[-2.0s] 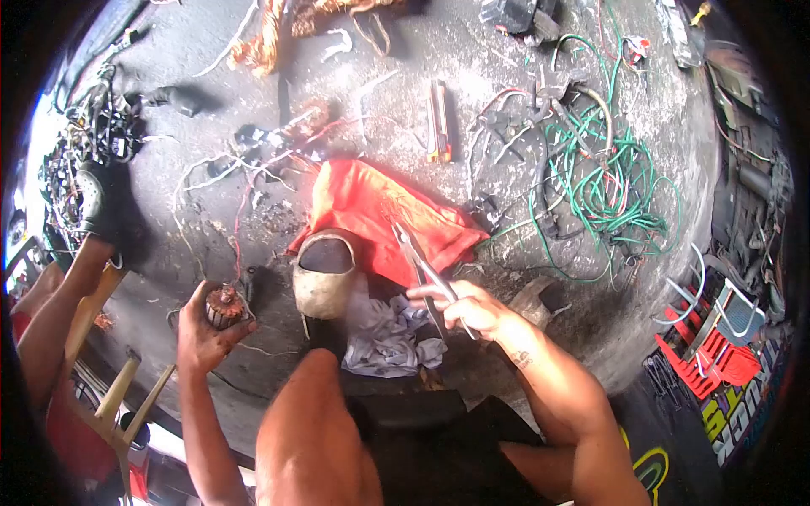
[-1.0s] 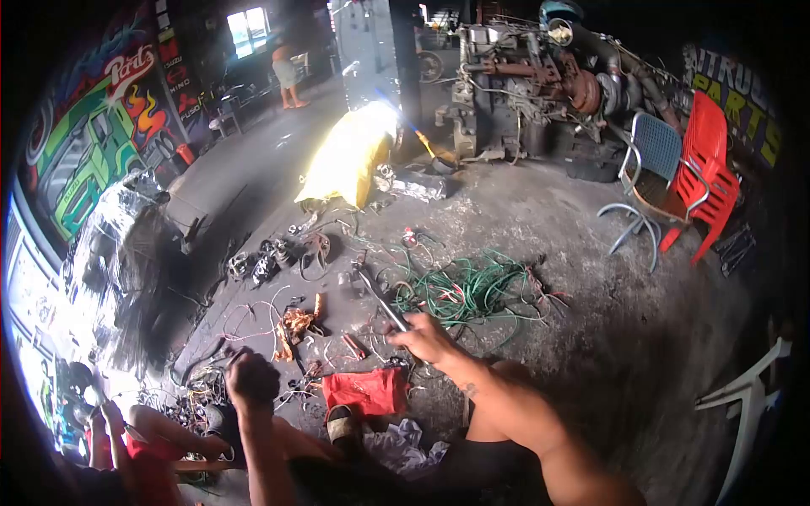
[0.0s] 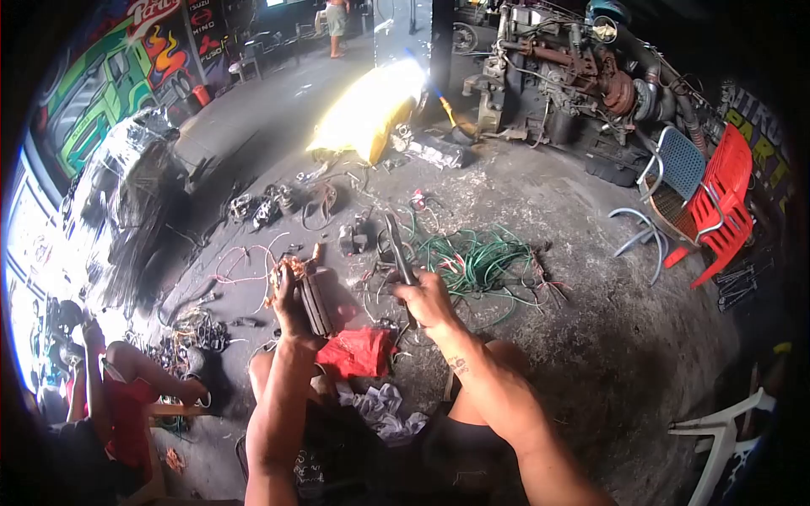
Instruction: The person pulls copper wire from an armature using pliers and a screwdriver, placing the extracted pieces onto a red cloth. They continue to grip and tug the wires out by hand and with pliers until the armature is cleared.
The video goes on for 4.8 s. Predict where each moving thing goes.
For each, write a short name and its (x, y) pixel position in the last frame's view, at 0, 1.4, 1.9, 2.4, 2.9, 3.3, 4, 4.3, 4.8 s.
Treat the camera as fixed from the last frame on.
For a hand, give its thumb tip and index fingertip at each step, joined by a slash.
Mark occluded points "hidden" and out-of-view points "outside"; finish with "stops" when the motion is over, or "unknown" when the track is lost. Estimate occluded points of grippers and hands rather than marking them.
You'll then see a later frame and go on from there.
cylindrical motor armature with copper windings: (308, 304) (295, 295) (293, 295) (288, 297) (292, 298) (295, 302) (287, 302) stops
metal pliers: (400, 252) (439, 203) (418, 238) (338, 303) (374, 395) (371, 401) (353, 398) stops
left hand: (275, 263)/(318, 260) (269, 277)/(285, 277) (265, 272)/(283, 272) (248, 274)/(282, 269) (250, 277)/(283, 274) (259, 277)/(286, 280) stops
right hand: (392, 287)/(388, 278) (432, 225)/(432, 214) (425, 279)/(425, 266) (361, 369)/(349, 350) (387, 434)/(379, 422) (388, 443)/(378, 431) (379, 442)/(367, 429) stops

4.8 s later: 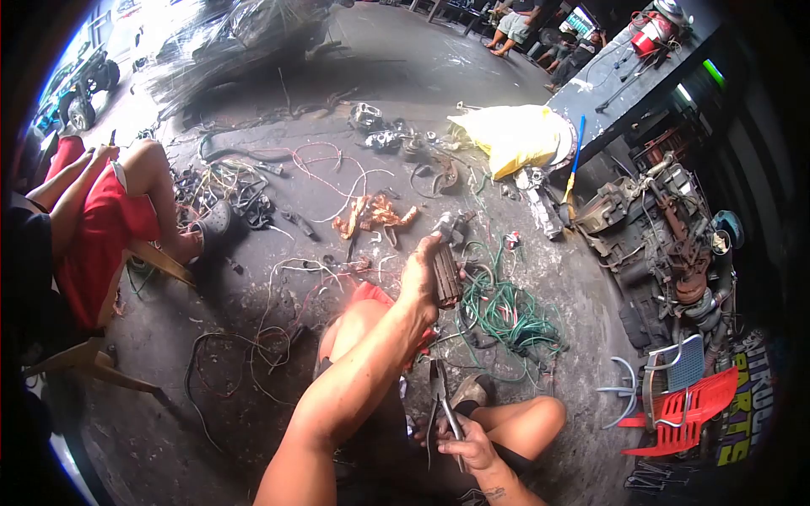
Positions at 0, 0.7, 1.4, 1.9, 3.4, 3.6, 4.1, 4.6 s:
cylindrical motor armature with copper windings: (445, 275) (449, 273) (461, 286) (451, 277) (446, 265) (438, 266) (432, 272) (433, 272)
metal pliers: (440, 397) (456, 360) (470, 361) (511, 371) (480, 365) (460, 364) (552, 330) (505, 313)
left hand: (437, 228)/(447, 247) (437, 223)/(464, 245) (470, 246)/(473, 258) (444, 229)/(466, 251) (437, 226)/(448, 237) (434, 228)/(439, 237) (428, 232)/(431, 239) (434, 232)/(435, 246)
right hand: (441, 445)/(438, 429) (466, 427)/(458, 400) (484, 413)/(477, 394) (510, 421)/(511, 397) (467, 433)/(468, 408) (456, 412)/(454, 403) (517, 341)/(521, 332) (491, 342)/(496, 325)

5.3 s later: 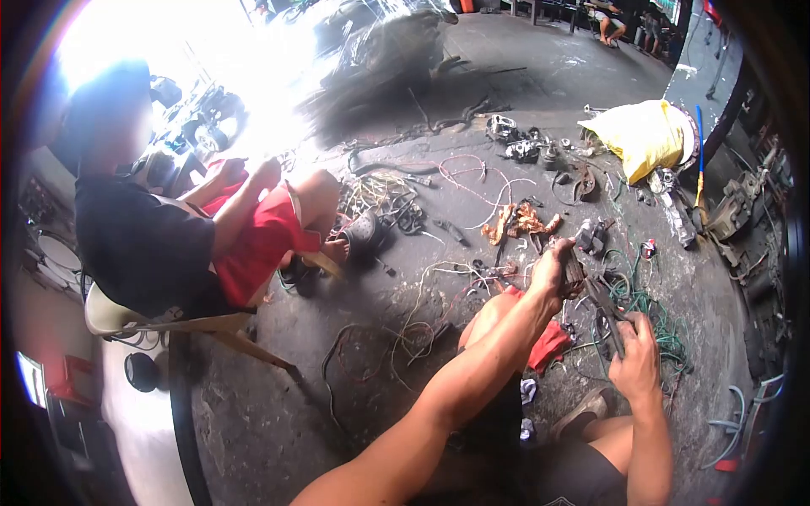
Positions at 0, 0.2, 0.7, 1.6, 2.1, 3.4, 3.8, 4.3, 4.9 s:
cylindrical motor armature with copper windings: (571, 269) (556, 268) (533, 323) (434, 341) (474, 340) (493, 289) (491, 288) (492, 299) (449, 316)
metal pliers: (607, 312) (596, 308) (563, 334) (548, 367) (533, 385) (510, 333) (507, 342) (512, 356) (578, 341)
left hand: (569, 233)/(572, 248) (551, 234)/(557, 246) (530, 286)/(541, 298) (428, 322)/(427, 321) (470, 312)/(481, 323) (471, 270)/(501, 267) (470, 271)/(499, 267) (475, 282)/(501, 282) (448, 296)/(452, 301)
right hand: (622, 347)/(622, 323) (610, 337)/(609, 314) (548, 356)/(549, 345) (534, 376)/(536, 361) (517, 398)/(521, 392) (541, 356)/(512, 348) (523, 365)/(515, 356) (526, 382)/(522, 368) (583, 367)/(583, 357)

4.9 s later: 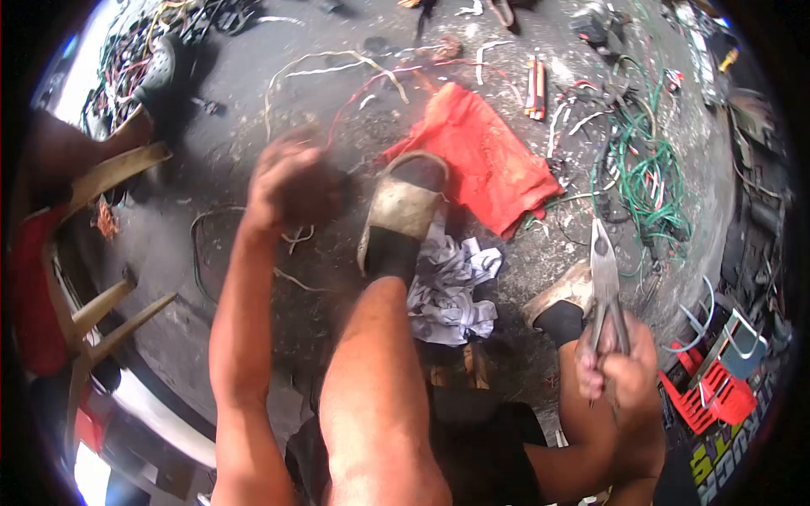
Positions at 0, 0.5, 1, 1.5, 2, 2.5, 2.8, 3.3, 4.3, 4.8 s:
cylindrical motor armature with copper windings: (314, 192) (274, 249) (304, 241) (331, 195) (345, 149) (348, 144) (346, 153) (339, 150) (236, 234) (296, 242)
metal pliers: (605, 285) (513, 215) (524, 247) (508, 223) (450, 227) (450, 210) (453, 212) (456, 220) (591, 225) (523, 212)
left hand: (296, 153)/(319, 146) (248, 220)/(277, 208) (274, 202)/(306, 192) (297, 140)/(322, 145) (301, 100)/(345, 109) (299, 93)/(342, 107) (335, 93)/(348, 104) (348, 91)/(343, 106) (246, 208)/(234, 187) (287, 205)/(307, 205)
right hand: (602, 357)/(608, 338) (518, 249)/(508, 226) (521, 272)/(508, 243) (496, 276)/(491, 254) (499, 285)/(474, 238) (507, 274)/(486, 220) (520, 271)/(493, 221) (512, 265)/(496, 238) (615, 265)/(605, 253) (538, 247)/(523, 229)

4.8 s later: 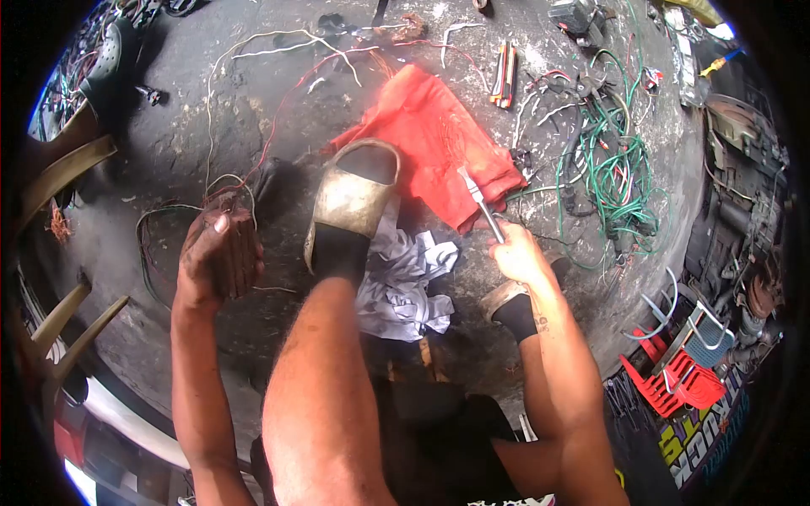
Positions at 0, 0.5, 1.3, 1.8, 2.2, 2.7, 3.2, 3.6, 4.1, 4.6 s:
cylindrical motor armature with copper windings: (233, 250) (289, 188) (270, 178) (229, 228) (238, 232) (239, 248) (243, 291) (245, 309) (225, 251) (236, 220)
metal pliers: (483, 206) (434, 270) (433, 257) (436, 268) (426, 263) stops
flathead screwdriver with dark handle: (263, 185) (263, 185) (263, 185) (263, 185) (263, 185) (263, 185) (263, 185) (263, 185) (341, 222) (507, 303)
left hand: (220, 211)/(244, 206) (241, 133)/(306, 137) (210, 118)/(284, 113) (191, 187)/(249, 181) (202, 190)/(250, 184) (202, 201)/(248, 195) (210, 256)/(242, 264) (214, 281)/(240, 285) (185, 219)/(233, 217) (186, 178)/(238, 176)
right hand: (499, 244)/(483, 223) (488, 321)/(458, 283) (472, 308)/(450, 277) (453, 278)/(457, 263) (492, 259)/(495, 251) (465, 272)/(468, 264) (446, 290)/(448, 281) (310, 220)/(302, 212) (322, 227)/(302, 192) (510, 361)/(492, 301)

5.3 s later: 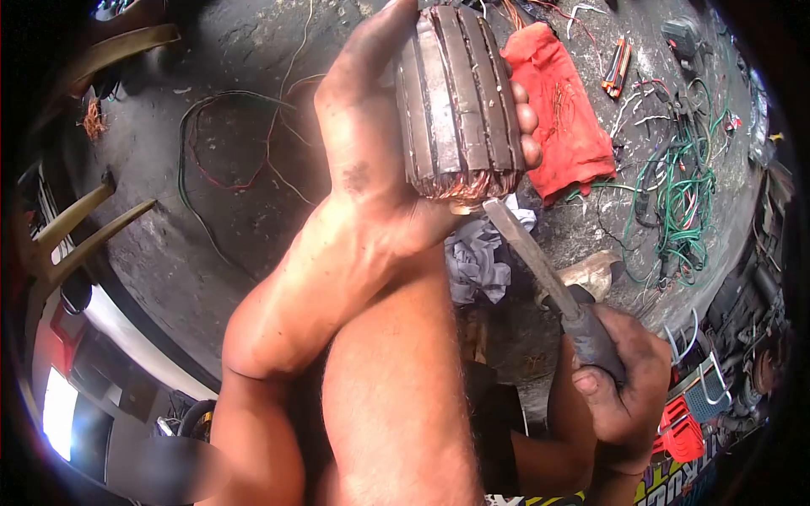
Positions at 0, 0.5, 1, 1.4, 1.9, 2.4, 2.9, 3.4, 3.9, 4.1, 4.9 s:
cylindrical motor armature with copper windings: (458, 105) (474, 99) (515, 128) (541, 122) (502, 143) (507, 99) (535, 108) (522, 89) (562, 81) (563, 107) (506, 74)
flathead screwdriver with dark handle: (566, 304) (519, 312) (535, 313) (539, 294) (698, 325) (530, 251) (540, 235) (568, 259) (563, 214) (564, 238) (629, 215)
left hand: outside/(503, 8) outside/(521, 38) (508, 23)/(539, 79) (497, 1)/(562, 63) (517, 85)/(512, 120) (473, 5)/(528, 57) (535, 18)/(550, 68) outside/(542, 47) outside/(582, 50) (580, 29)/(576, 81) outside/(534, 31)
right hand: (559, 379)/(588, 309) (531, 375)/(504, 337) (554, 285)/(509, 289) (559, 268)/(501, 305) (728, 291)/(718, 307) (553, 238)/(519, 270) (563, 223)/(541, 266) (586, 223)/(557, 266) (594, 196)/(561, 248) (591, 220)/(575, 274) (651, 163)/(610, 196)

